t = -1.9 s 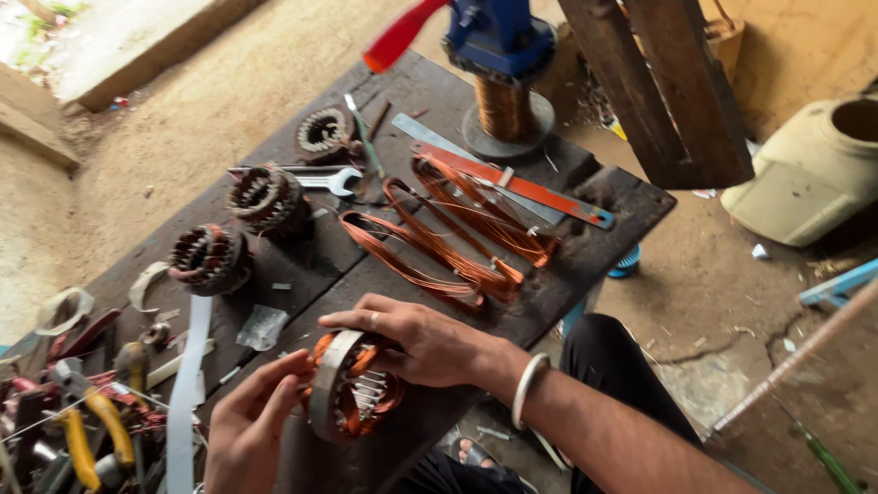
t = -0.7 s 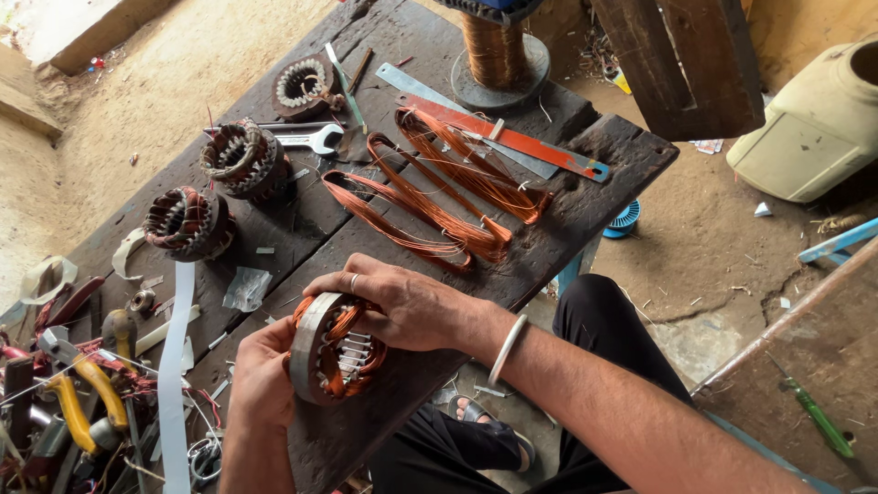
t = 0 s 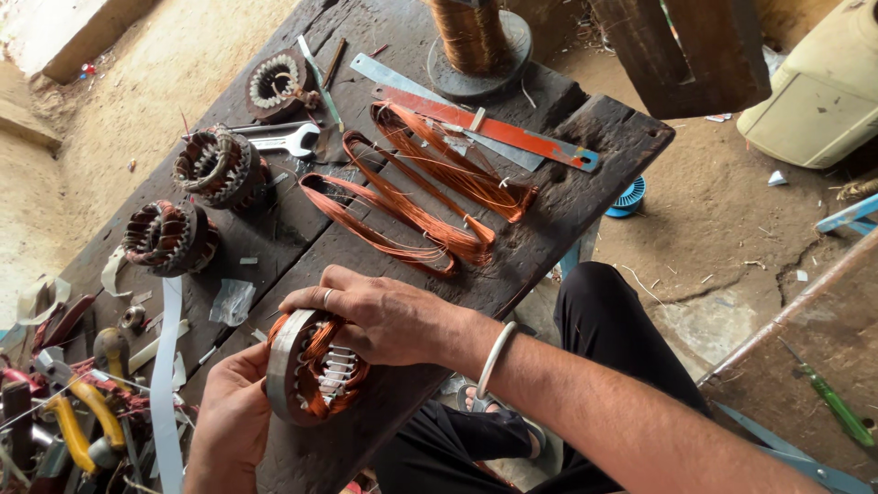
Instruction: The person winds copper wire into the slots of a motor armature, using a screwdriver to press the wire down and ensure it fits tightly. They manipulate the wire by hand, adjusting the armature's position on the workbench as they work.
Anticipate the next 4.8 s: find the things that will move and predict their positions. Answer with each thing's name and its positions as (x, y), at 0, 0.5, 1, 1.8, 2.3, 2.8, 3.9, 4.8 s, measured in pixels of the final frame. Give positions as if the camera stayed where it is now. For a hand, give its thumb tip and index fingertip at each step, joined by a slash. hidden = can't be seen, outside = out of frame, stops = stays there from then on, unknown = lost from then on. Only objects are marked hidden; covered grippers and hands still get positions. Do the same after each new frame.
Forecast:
left hand: (299, 367)/(305, 337) (304, 368)/(309, 342) (297, 377)/(296, 355) (296, 361)/(300, 340) (307, 355)/(311, 337) (294, 387)/(301, 375) (318, 373)/(316, 366) (317, 375)/(312, 360)

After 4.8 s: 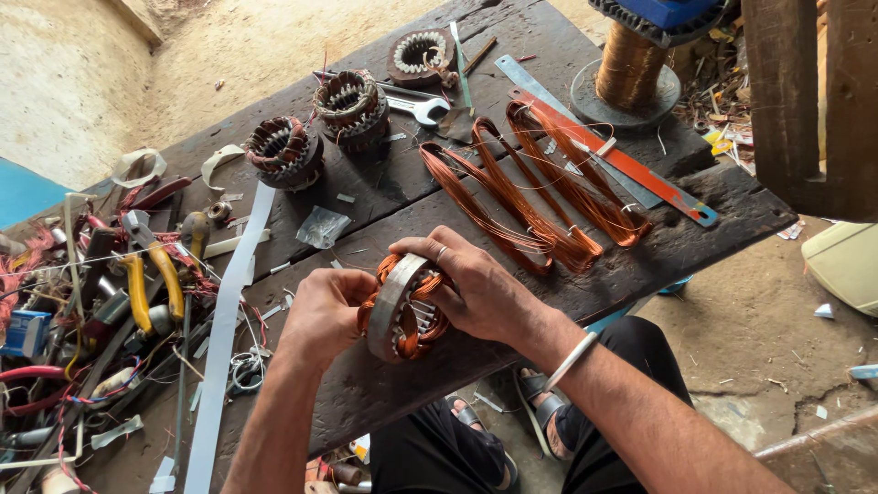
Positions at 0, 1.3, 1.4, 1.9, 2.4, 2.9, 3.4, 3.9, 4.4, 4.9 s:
motor stator with bright copper windings: (405, 307) (404, 307) (405, 309) (400, 306) (393, 308) (398, 308) (403, 304) (407, 302) (415, 336) (398, 348)
left hand: (390, 317)/(387, 303) (398, 292)/(402, 281) (397, 291)/(402, 280) (345, 318)/(369, 309) (391, 311)/(387, 307) (384, 313)/(386, 295) (386, 298)/(394, 290) (392, 337)/(391, 307) (411, 390)/(401, 345) (378, 339)/(366, 298)
right hand: (422, 284)/(394, 246) (425, 287)/(396, 247) (424, 287)/(396, 247) (433, 284)/(403, 235) (432, 288)/(404, 239) (430, 289)/(405, 240) (433, 288)/(408, 242) (424, 291)/(403, 241) (460, 340)/(418, 291) (429, 313)/(418, 269)

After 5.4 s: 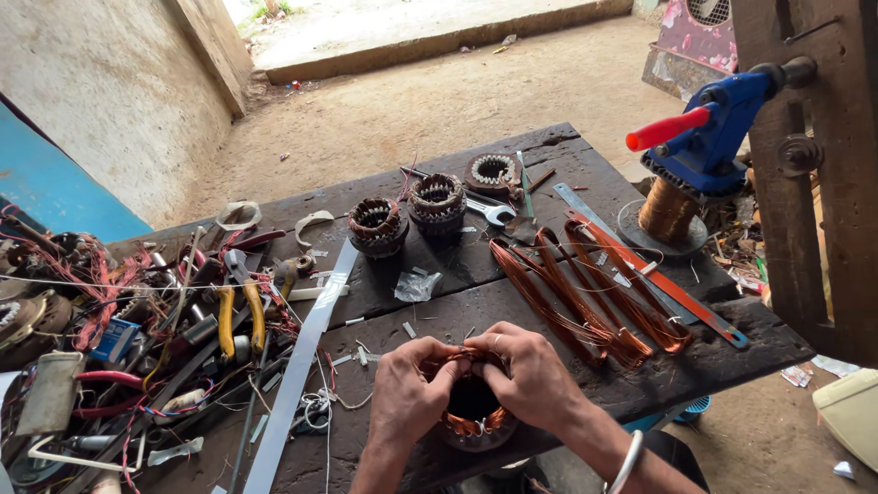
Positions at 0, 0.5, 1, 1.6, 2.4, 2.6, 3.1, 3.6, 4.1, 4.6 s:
motor stator with bright copper windings: (473, 402) (464, 394) (466, 394) (469, 397) (475, 406) (475, 410) (477, 407) (475, 405) (472, 387) (473, 376)
left hand: (458, 362)/(459, 353) (463, 339)/(453, 353) (451, 360)/(452, 333) (452, 365)/(453, 351) (459, 368)/(457, 350) (457, 371)/(456, 361) (458, 368)/(458, 356) (461, 364)/(461, 351) (522, 453)/(493, 393) (445, 402)/(451, 370)
right hand: (481, 367)/(466, 340) (475, 360)/(459, 344) (468, 356)/(460, 336) (472, 359)/(462, 345) (474, 361)/(468, 346) (475, 361)/(470, 347) (470, 368)/(467, 349) (477, 370)/(468, 352) (540, 350)/(531, 332) (539, 364)/(532, 330)

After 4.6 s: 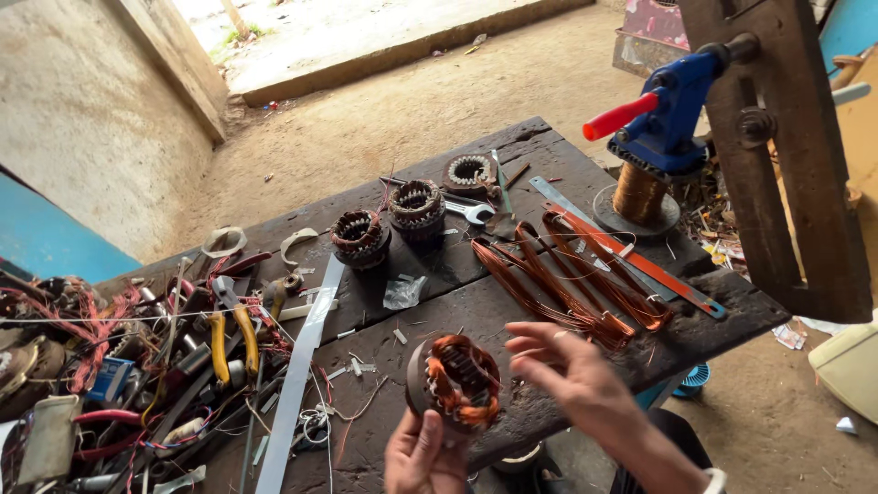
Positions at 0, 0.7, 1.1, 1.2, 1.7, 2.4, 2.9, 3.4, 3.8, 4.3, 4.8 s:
motor stator with bright copper windings: (454, 383) (452, 415) (439, 415) (439, 415) (439, 415) (439, 415) (445, 424) (449, 413) stops
left hand: (433, 411)/(437, 378) (368, 475)/(363, 430) outside/(279, 464) outside/(255, 465) (457, 394)/(460, 389) (322, 355)/(312, 351) (438, 394)/(434, 366) (444, 370)/(436, 361) (441, 381)/(433, 362) (434, 376)/(438, 364) (420, 373)/(422, 369)
right hand: (520, 364)/(512, 330) (462, 381)/(449, 360) (583, 295)/(571, 289) (613, 272)/(602, 265) (579, 302)/(572, 292) (497, 377)/(487, 357) (461, 395)/(441, 364) (465, 381)/(445, 360) (457, 386)/(444, 361) (457, 374)/(448, 364) (467, 368)/(460, 357)

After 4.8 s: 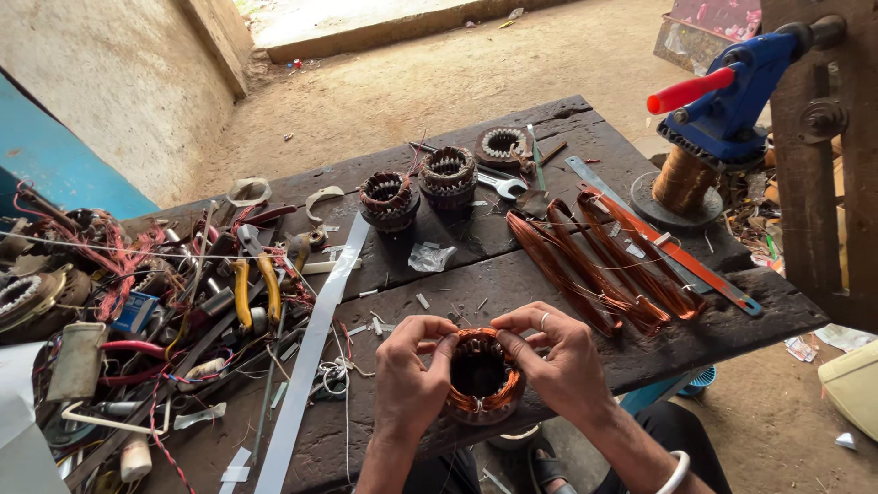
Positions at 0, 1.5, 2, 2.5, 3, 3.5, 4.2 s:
left hand: (452, 336)/(453, 331) (462, 317)/(467, 314) (462, 342)/(468, 323) (467, 346)/(475, 327) (470, 345)/(474, 328) (480, 338)/(480, 330) (463, 342)/(469, 326)
right hand: (500, 335)/(493, 324) (496, 350)/(488, 325) (497, 350)/(491, 326) (493, 351)/(480, 328) (492, 351)/(491, 334) (490, 352)/(492, 326) (490, 339)/(479, 322)

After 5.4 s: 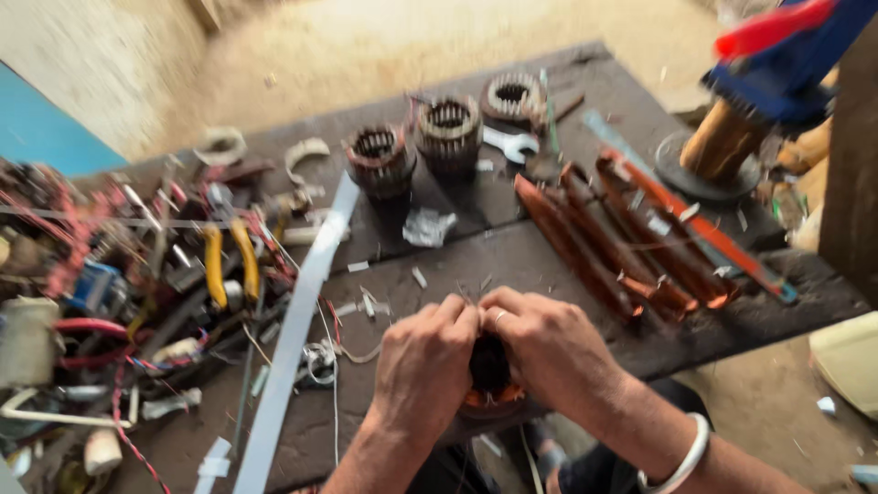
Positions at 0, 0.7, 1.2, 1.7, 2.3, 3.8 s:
left hand: (463, 337)/(469, 326) (461, 366)/(444, 324) (474, 387)/(449, 340) (491, 403)/(470, 368) (475, 392)/(468, 365) (485, 409)/(467, 382)
right hand: (501, 340)/(484, 321) (513, 367)/(518, 309) (520, 379)/(527, 324) (518, 379)/(534, 327) stops

